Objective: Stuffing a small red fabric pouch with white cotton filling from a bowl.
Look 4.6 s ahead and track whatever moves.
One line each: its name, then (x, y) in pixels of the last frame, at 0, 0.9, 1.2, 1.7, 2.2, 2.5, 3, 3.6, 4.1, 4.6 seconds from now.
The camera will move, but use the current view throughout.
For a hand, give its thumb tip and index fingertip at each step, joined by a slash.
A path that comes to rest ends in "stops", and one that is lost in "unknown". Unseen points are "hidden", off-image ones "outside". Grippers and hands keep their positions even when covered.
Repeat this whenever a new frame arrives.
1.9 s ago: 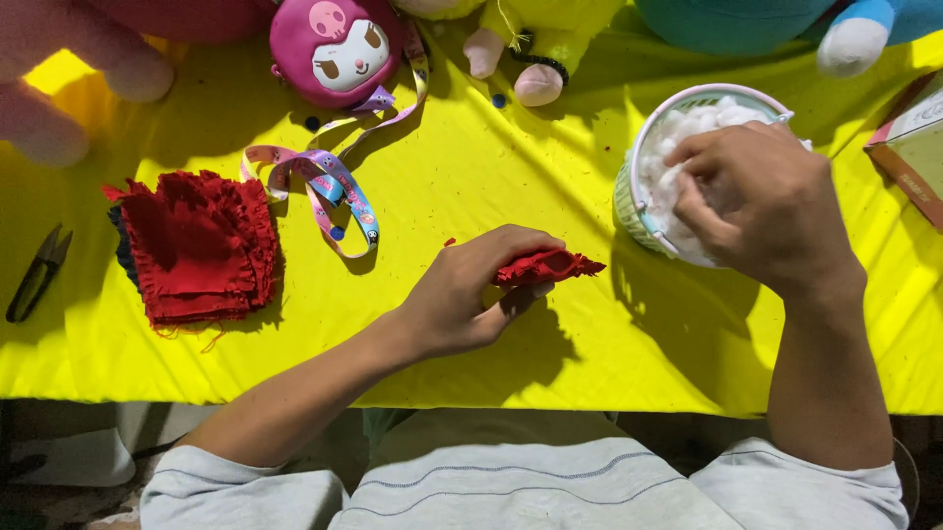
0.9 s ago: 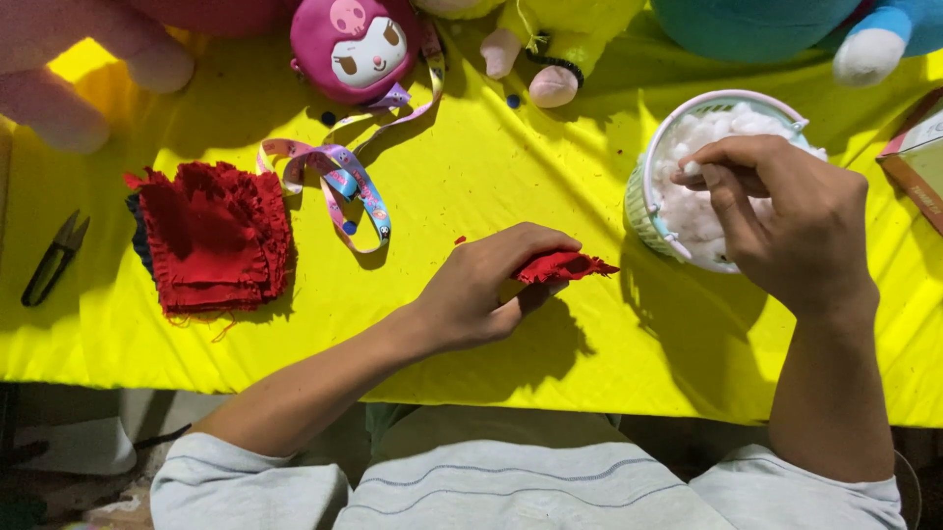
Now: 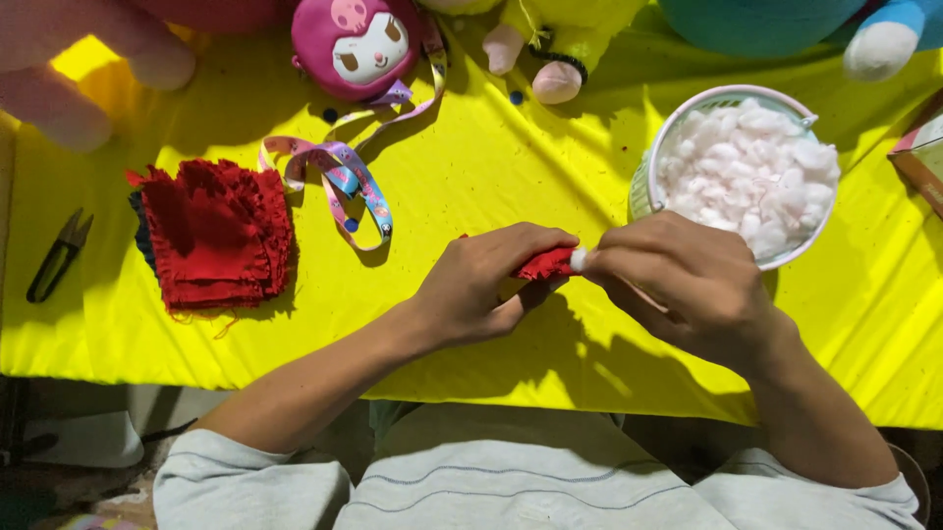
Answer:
small red fabric pouch: (548, 264) (544, 266) (537, 260) (534, 264) (541, 271) (540, 264) (546, 272) (545, 283) (543, 284) (539, 297)
left hand: (552, 281)/(572, 244) (542, 287)/(561, 250) (544, 277)/(553, 241) (527, 273)/(548, 244) (539, 292)/(560, 256) (543, 291)/(560, 248) (546, 292)/(561, 258) (555, 304)/(565, 258) (547, 309)/(559, 261) (547, 307)/(554, 274)
right hand: (592, 273)/(593, 257) (578, 284)/(581, 276) (569, 295)/(561, 263) (575, 299)/(547, 255) (583, 294)/(564, 270) (570, 283)/(573, 263) (579, 297)/(574, 269) (585, 308)/(561, 281) (579, 311)/(559, 286) (555, 325)/(537, 300)

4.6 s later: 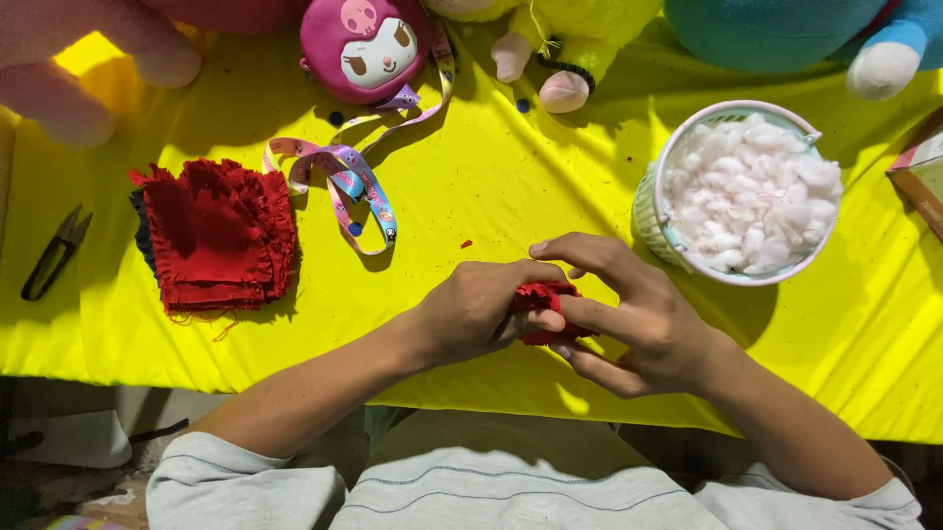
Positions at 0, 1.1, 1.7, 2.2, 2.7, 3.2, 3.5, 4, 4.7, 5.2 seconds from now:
small red fabric pouch: (545, 308) (540, 289) (556, 280) (556, 271) (555, 271) (557, 274) (562, 280) (556, 287) stops
white cotton tuft: hidden hidden hidden hidden hidden (677, 189) (608, 254) (590, 278) (591, 283) hidden
left hand: (552, 318)/(559, 284) (557, 310)/(566, 276) (567, 308)/(571, 260) (564, 295)/(570, 246) (561, 298)/(571, 248) (563, 298)/(571, 252) (563, 302)/(575, 259) (557, 310)/(577, 269) (558, 308)/(579, 269) (554, 300)/(570, 266)
right hand: (562, 337)/(544, 312) (563, 303)/(556, 304) (708, 225)/(723, 207) (678, 183)/(699, 170) (695, 174)/(741, 164) (683, 191)/(678, 174) (623, 276)/(612, 260) (610, 296)/(600, 283) (600, 295)/(606, 276) (588, 315)/(579, 287)

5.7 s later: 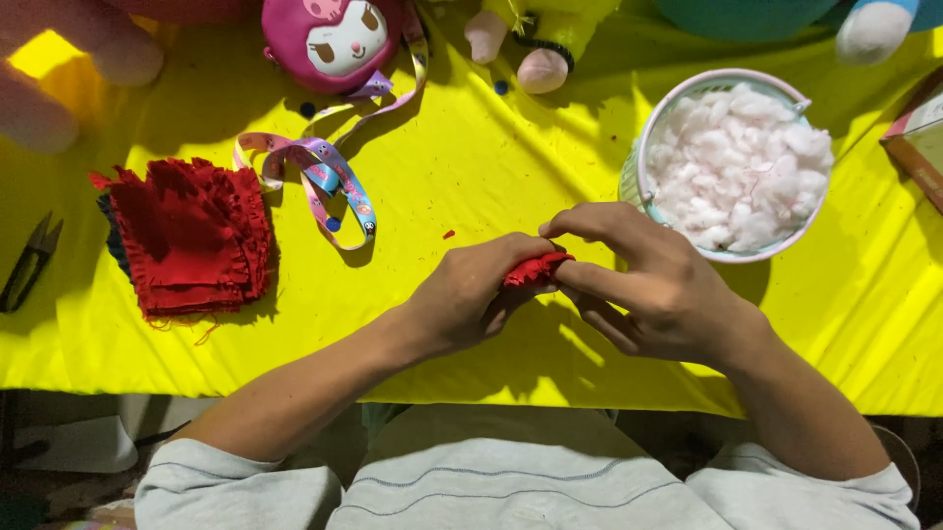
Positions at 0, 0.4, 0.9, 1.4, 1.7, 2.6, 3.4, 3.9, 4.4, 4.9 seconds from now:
small red fabric pouch: (535, 269) (535, 273) (538, 275) (541, 258) (543, 264) (538, 249) (532, 239) (535, 265) (535, 273) (538, 284)
white cotton tuft: hidden hidden hidden hidden hidden hidden (674, 168) (555, 267) hidden hidden
left hand: (543, 288)/(552, 255) (533, 283)/(551, 253) (531, 277)/(552, 247) (524, 270)/(553, 234) (536, 278)/(558, 239) (531, 272)/(549, 222) (529, 264)/(542, 212) (538, 280)/(559, 234) (540, 291)/(561, 248) (543, 296)/(560, 271)
right hand: (570, 287)/(556, 265) (575, 284)/(568, 260) (564, 282)/(573, 264) (703, 163)/(700, 165) (661, 180)/(657, 146) (688, 144)/(679, 145) (681, 175)/(679, 154) (575, 272)/(571, 254) (566, 299)/(561, 268) (558, 303)/(567, 284)

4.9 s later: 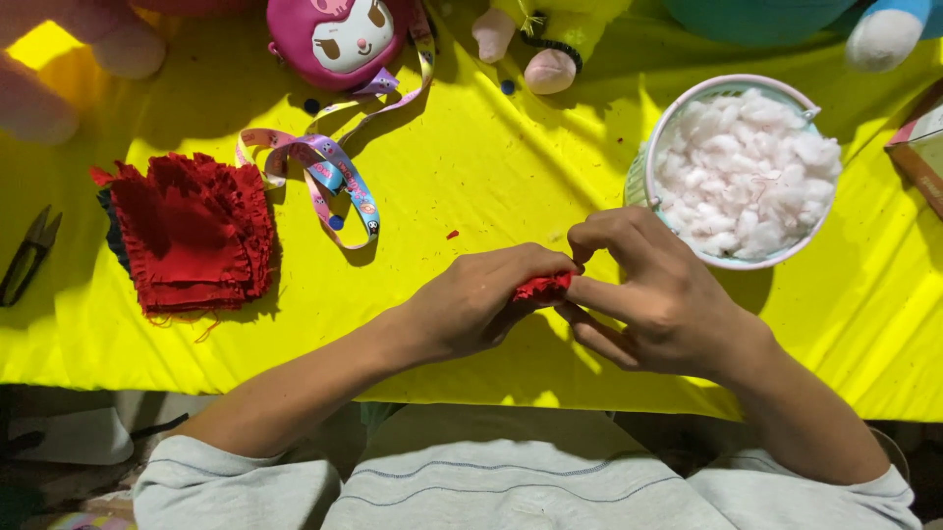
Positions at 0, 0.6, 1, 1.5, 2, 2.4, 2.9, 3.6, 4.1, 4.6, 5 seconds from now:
small red fabric pouch: (544, 287) (538, 265) (535, 261) (549, 254) (540, 271) (542, 278) (541, 283) (534, 276) (541, 293) (543, 289) (532, 285)
left hand: (549, 298)/(567, 274) (538, 279)/(553, 248) (551, 292)/(559, 238) (525, 267)/(548, 228) (526, 284)/(547, 246) (528, 294)/(553, 255) (531, 298)/(556, 256) (532, 294)/(556, 264) (540, 323)/(568, 273) (550, 307)/(562, 284) (549, 303)/(553, 283)
right hand: (565, 307)/(573, 288) (562, 289)/(566, 265) (579, 278)/(575, 257) (588, 260)/(583, 245) (558, 294)/(551, 282) (571, 290)/(552, 287) (579, 296)/(579, 281) (577, 300)/(573, 296) (565, 321)/(548, 302) (571, 320)/(569, 287) (551, 310)/(536, 299)

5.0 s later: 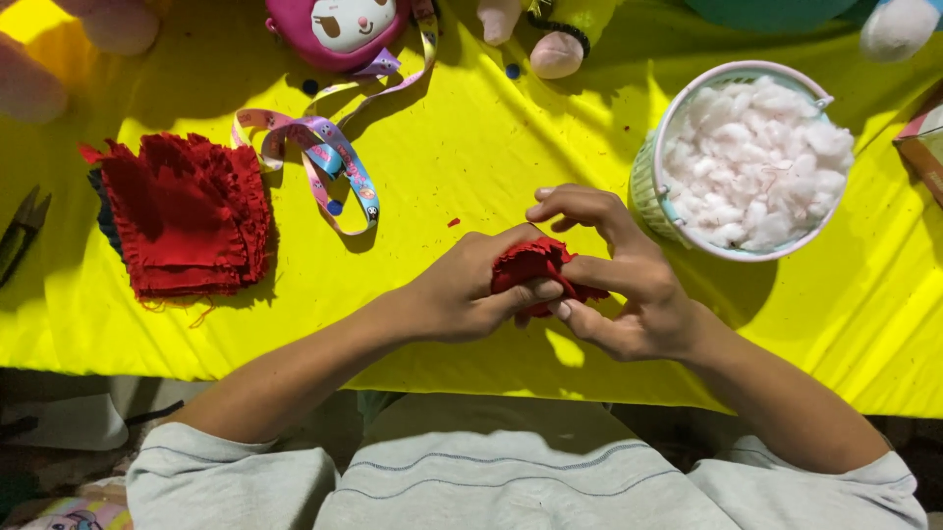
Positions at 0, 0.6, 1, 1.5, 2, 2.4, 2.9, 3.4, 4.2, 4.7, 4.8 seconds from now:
small red fabric pouch: (536, 272) (550, 278) (550, 274) (555, 287) (553, 272) (553, 268) (547, 270) (543, 271) (547, 288) stops
white cotton tuft: hidden hidden hidden hidden hidden (722, 164) (597, 264) (581, 276) hidden hidden hidden
left hand: (554, 291)/(557, 272) (525, 291)/(564, 283) (539, 285)/(568, 258) (543, 282)/(572, 263) (541, 288)/(564, 260) (542, 285)/(564, 255) (536, 289)/(566, 256) (542, 288)/(569, 256) (539, 305)/(560, 287) (537, 302)/(570, 282) (553, 302)/(572, 271)
right hand: (557, 298)/(541, 287) (572, 298)/(573, 276) (589, 295)/(581, 281) (694, 187)/(693, 171) (691, 157)/(712, 136) (711, 163)/(724, 151) (608, 279)/(609, 263) (601, 293)/(582, 277) (598, 314)/(580, 296) (601, 305)/(586, 289) (599, 301)/(580, 281)

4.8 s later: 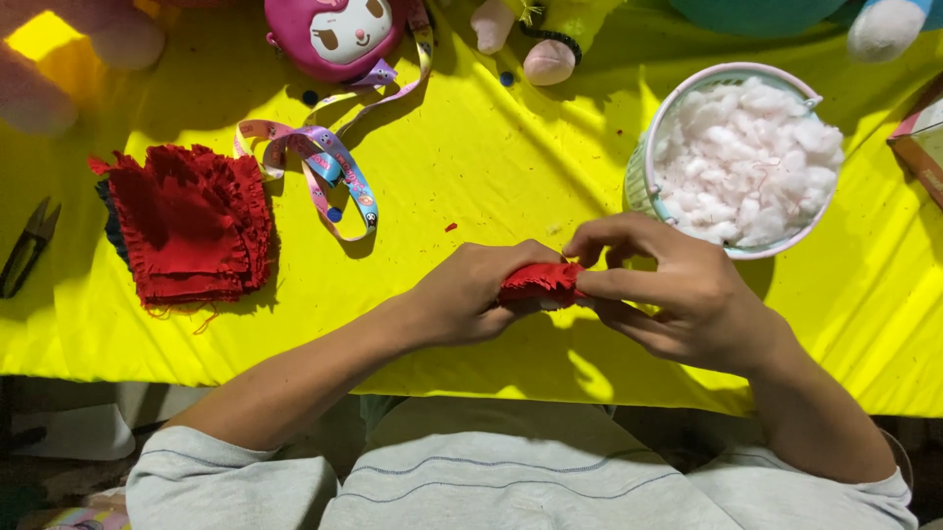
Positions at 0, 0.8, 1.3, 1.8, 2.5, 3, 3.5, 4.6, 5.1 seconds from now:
small red fabric pouch: (541, 283) (534, 281) (532, 279) (531, 282) (536, 277) (531, 266) (541, 267) (509, 214) (531, 240)
left hand: (548, 304)/(565, 273) (537, 301)/(562, 276) (549, 295)/(563, 266) (548, 296)/(564, 268) (547, 292)/(563, 263) (540, 277)/(558, 245) (526, 278)/(551, 250) (514, 207)/(531, 210) (535, 234)/(544, 235)
right hand: (590, 301)/(571, 282) (596, 294)/(585, 285) (568, 300)/(562, 301) (572, 280)/(582, 297) (579, 285)/(571, 289) (572, 277)/(573, 289) (637, 242)/(642, 243) (715, 162)/(691, 175) (700, 150)/(741, 136)

